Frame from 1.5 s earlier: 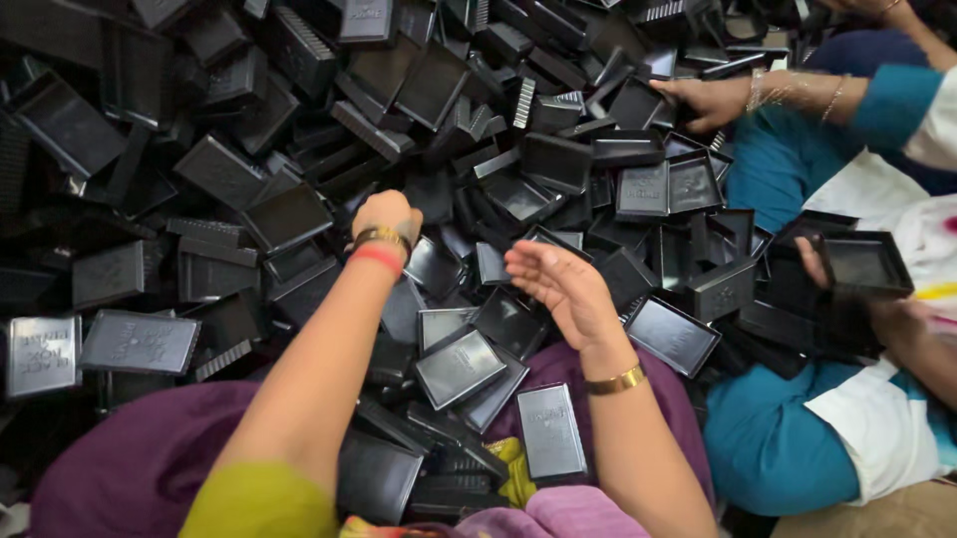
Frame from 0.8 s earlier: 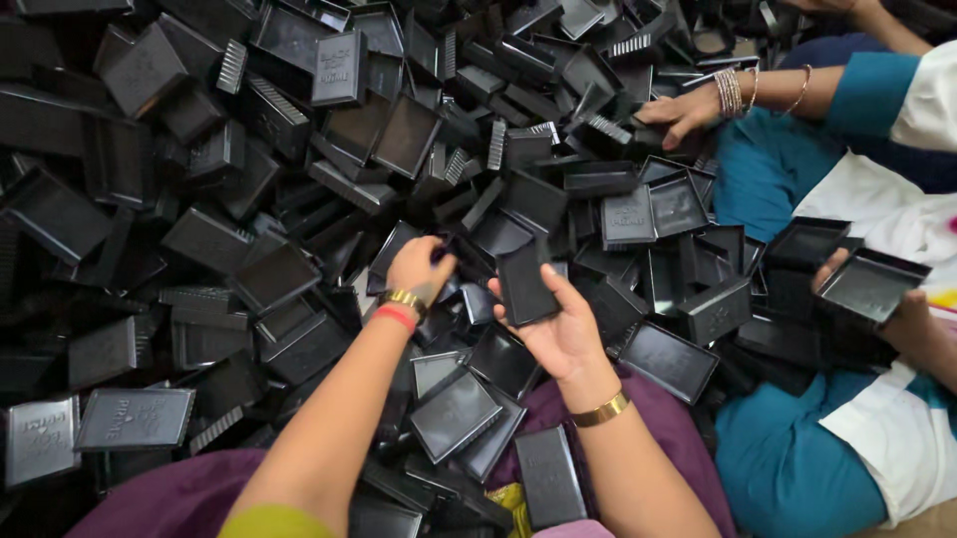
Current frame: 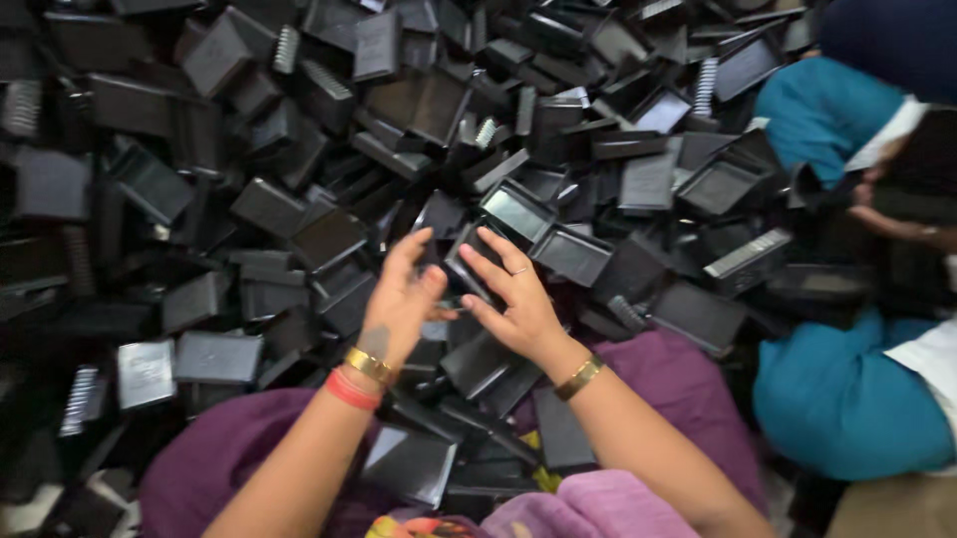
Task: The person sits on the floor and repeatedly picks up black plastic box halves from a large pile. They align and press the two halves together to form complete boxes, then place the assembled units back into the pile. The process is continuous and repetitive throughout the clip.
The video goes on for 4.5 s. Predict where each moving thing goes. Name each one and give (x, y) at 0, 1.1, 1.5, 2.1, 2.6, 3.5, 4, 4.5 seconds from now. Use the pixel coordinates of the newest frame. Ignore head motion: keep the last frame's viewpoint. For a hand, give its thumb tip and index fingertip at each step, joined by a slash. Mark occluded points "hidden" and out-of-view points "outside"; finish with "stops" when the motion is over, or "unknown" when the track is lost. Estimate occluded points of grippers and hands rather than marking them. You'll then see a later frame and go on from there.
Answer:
black plastic box half: (476, 262) (510, 355) (510, 355) (510, 355) (510, 355) hidden hidden hidden
black plastic box half: (438, 266) (510, 355) (510, 355) (510, 355) (510, 355) hidden hidden hidden
black plastic box half: hidden (437, 227) (426, 199) (509, 247) (461, 275) (482, 357) stops
black plastic box half: hidden hidden hidden (460, 260) (430, 267) (482, 357) stops
left hand: (437, 276)/(425, 241) (410, 237)/(407, 228) (449, 215)/(417, 207) (433, 304)/(466, 278) (451, 289)/(439, 250) (400, 200)/(398, 208) (398, 233)/(382, 213) (472, 274)/(450, 223)
right hand: (470, 305)/(469, 253) (528, 373)/(482, 360) (508, 283)/(495, 258) (528, 249)/(510, 254) (483, 299)/(468, 268) (503, 298)/(475, 293) (509, 267)/(492, 247) (496, 279)/(506, 229)

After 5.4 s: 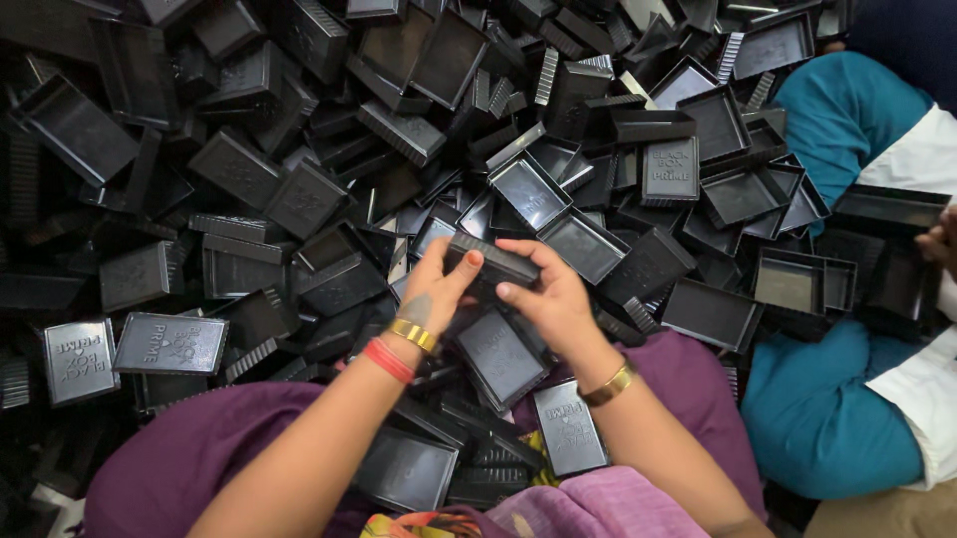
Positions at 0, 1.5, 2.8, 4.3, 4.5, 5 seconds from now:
black plastic box half: (496, 260) (519, 239) (464, 373) stops
black plastic box half: (489, 267) (480, 241) (464, 373) stops
ribbed black plastic box half: hidden hidden hidden (498, 192) (566, 228) (562, 230)
left hand: (479, 249)/(474, 248) (462, 255)/(445, 202) (473, 300)/(477, 294) (506, 231)/(500, 222) (539, 289)/(537, 277) (400, 185)/(397, 185)
right hand: (499, 287)/(500, 243) (526, 256)/(502, 228) (649, 213)/(591, 205) (557, 238)/(535, 219) (558, 235)/(551, 228) (564, 222)/(549, 218)

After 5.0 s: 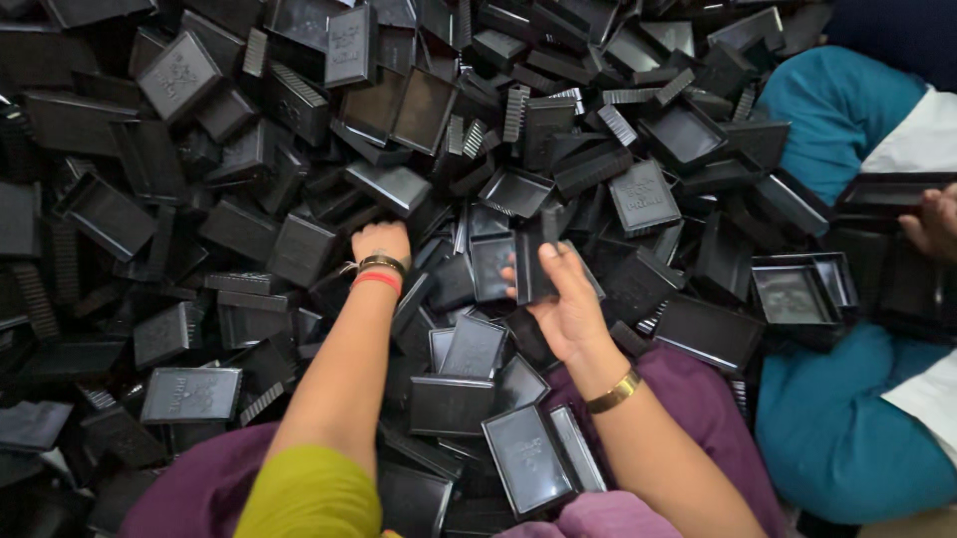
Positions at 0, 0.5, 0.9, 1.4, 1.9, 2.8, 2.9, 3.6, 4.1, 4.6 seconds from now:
ribbed black plastic box half: (538, 257) (457, 307) (465, 301) (458, 340) (444, 416) stops
black plastic box half: hidden (426, 296) (429, 302) (454, 343) (444, 416) stops
embossed black plastic box: hidden hidden hidden hidden hidden (403, 317) (390, 421) (295, 535) stops
ribbed black plastic box half: hidden hidden hidden hidden hidden hidden hidden (420, 252) (457, 283) (473, 293)
black plastic box half: hidden hidden hidden hidden hidden hidden hidden hidden (587, 208) (638, 200)
left hand: (400, 225)/(399, 225) (449, 308)/(414, 256) (473, 317)/(470, 276) (467, 303)/(451, 306) (484, 292)/(469, 235) (465, 297)/(462, 267) (466, 329)/(465, 303) (394, 248)/(393, 227) (418, 244)/(439, 249) (446, 291)/(437, 252)
right hand: (549, 247)/(537, 244) (470, 318)/(468, 266) (496, 302)/(488, 261) (508, 313)/(484, 310) (555, 254)/(545, 257) (506, 281)/(506, 248) (510, 267)/(513, 253) (472, 235)/(494, 212) (612, 216)/(610, 170) (628, 218)/(644, 179)

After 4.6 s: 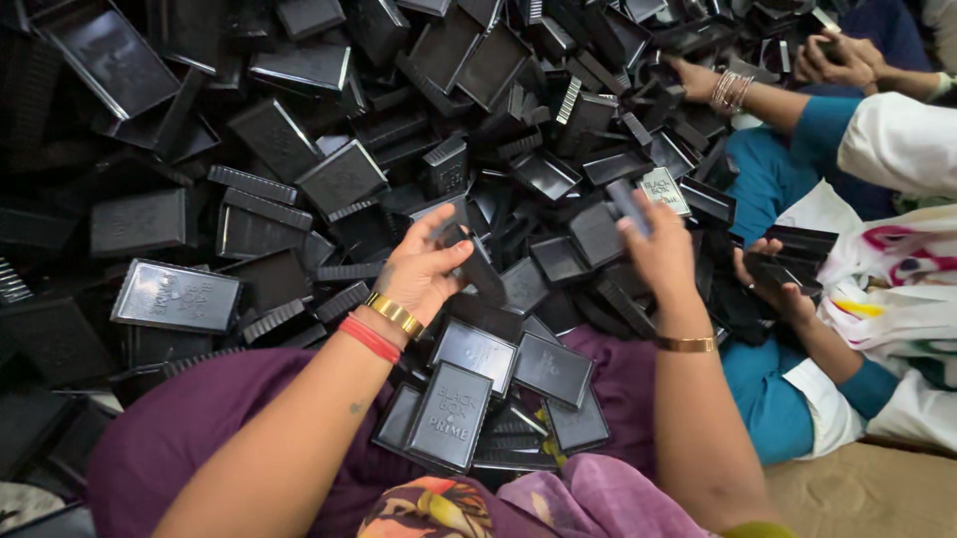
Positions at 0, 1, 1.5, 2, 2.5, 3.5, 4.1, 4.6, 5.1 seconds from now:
ribbed black plastic box half: (473, 257) (500, 279) (505, 284) (564, 317) (431, 422) stops
black plastic box half: (630, 208) (513, 271) (513, 277) (567, 322) (431, 422) stops
black plastic box half: hidden hidden hidden hidden hidden (481, 257) (459, 231) (491, 248) (486, 258)
ribbed black plastic box half: hidden hidden hidden hidden hidden hidden (587, 237) (531, 232) (495, 250)
left hand: (461, 248)/(451, 210) (495, 280)/(492, 224) (494, 279)/(492, 228) (570, 369)/(553, 305) (504, 289)/(501, 262) (457, 236)/(467, 206) (449, 228)/(450, 188) (493, 266)/(471, 202) (489, 259)/(467, 215)
right hand: (617, 221)/(633, 193) (532, 295)/(526, 264) (534, 295)/(525, 268) (636, 259)/(579, 280) (492, 211)/(491, 208) (525, 280)/(529, 236) (559, 259)/(586, 222) (559, 242)/(543, 215) (493, 291)/(506, 238)

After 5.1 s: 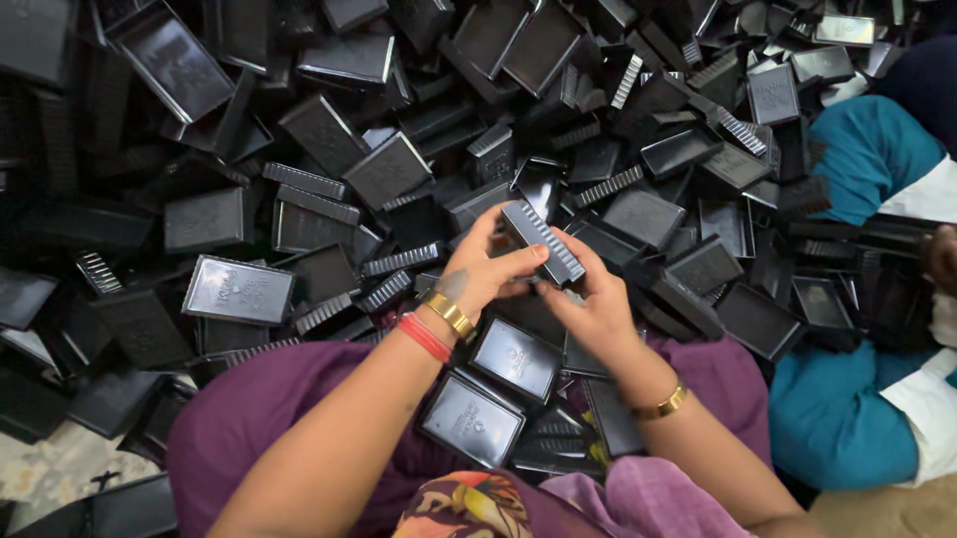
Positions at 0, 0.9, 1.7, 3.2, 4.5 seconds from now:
black plastic box half: (534, 251) (526, 243) (539, 268) (544, 291) (518, 396)
ribbed black plastic box half: (543, 242) (576, 227) (542, 265) (549, 284) (518, 396)
left hand: (537, 252)/(515, 205) (521, 238)/(511, 193) (515, 230)/(502, 225) (536, 238)/(517, 235) (520, 233)/(517, 189)
right hand: (540, 285)/(556, 230) (592, 255)/(589, 215) (553, 313)/(554, 262) (552, 319)/(558, 279) (584, 242)/(579, 196)

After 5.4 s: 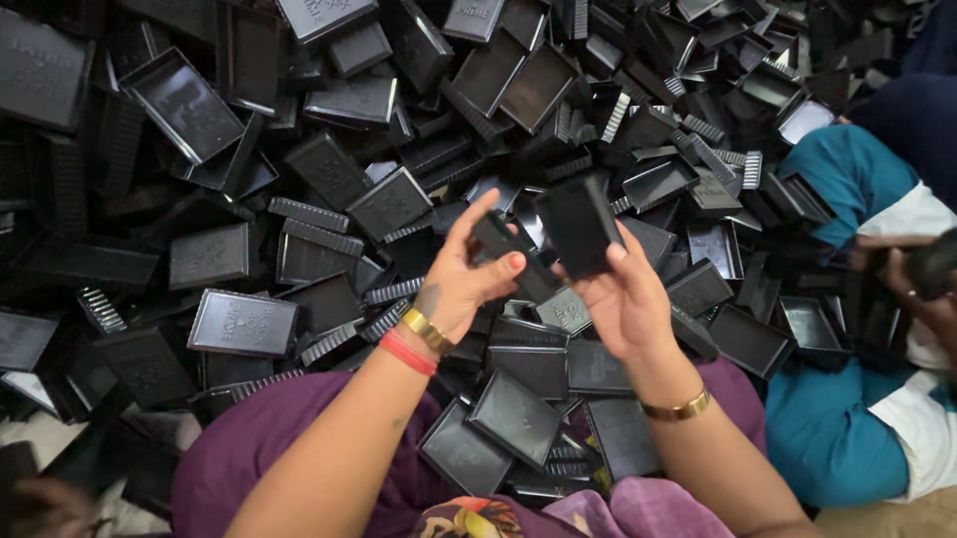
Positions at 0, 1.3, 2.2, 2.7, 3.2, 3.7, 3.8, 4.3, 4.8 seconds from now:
ribbed black plastic box half: (513, 257) (601, 310) (492, 413) stops
black plastic box half: (580, 227) (605, 307) (492, 413) stops
black plastic box half: hidden hidden (506, 232) (418, 213) (511, 267) (511, 263) (515, 284) (501, 420) (501, 420)
ribbed black plastic box half: hidden hidden hidden (459, 184) (531, 264) (520, 256) (519, 281) (501, 420) (501, 420)
black plastic box half: (537, 87) (537, 87) (537, 87) (537, 87) (537, 87) (537, 87) (537, 87) (537, 87) (527, 109)
left hand: (516, 265)/(492, 200) (585, 362)/(579, 301) (533, 249)/(488, 180) (415, 206)/(400, 173) (512, 261)/(524, 224) (519, 251)/(487, 224) (511, 242)/(485, 244) (504, 238)/(492, 225) (517, 254)/(501, 225)
right hand: (601, 257)/(581, 220) (671, 211)/(607, 241) (523, 216)/(517, 219) (488, 194)/(486, 181) (543, 272)/(544, 224) (513, 301)/(516, 267) (539, 306)/(519, 287) (585, 116)/(597, 122) (529, 160)/(569, 82)

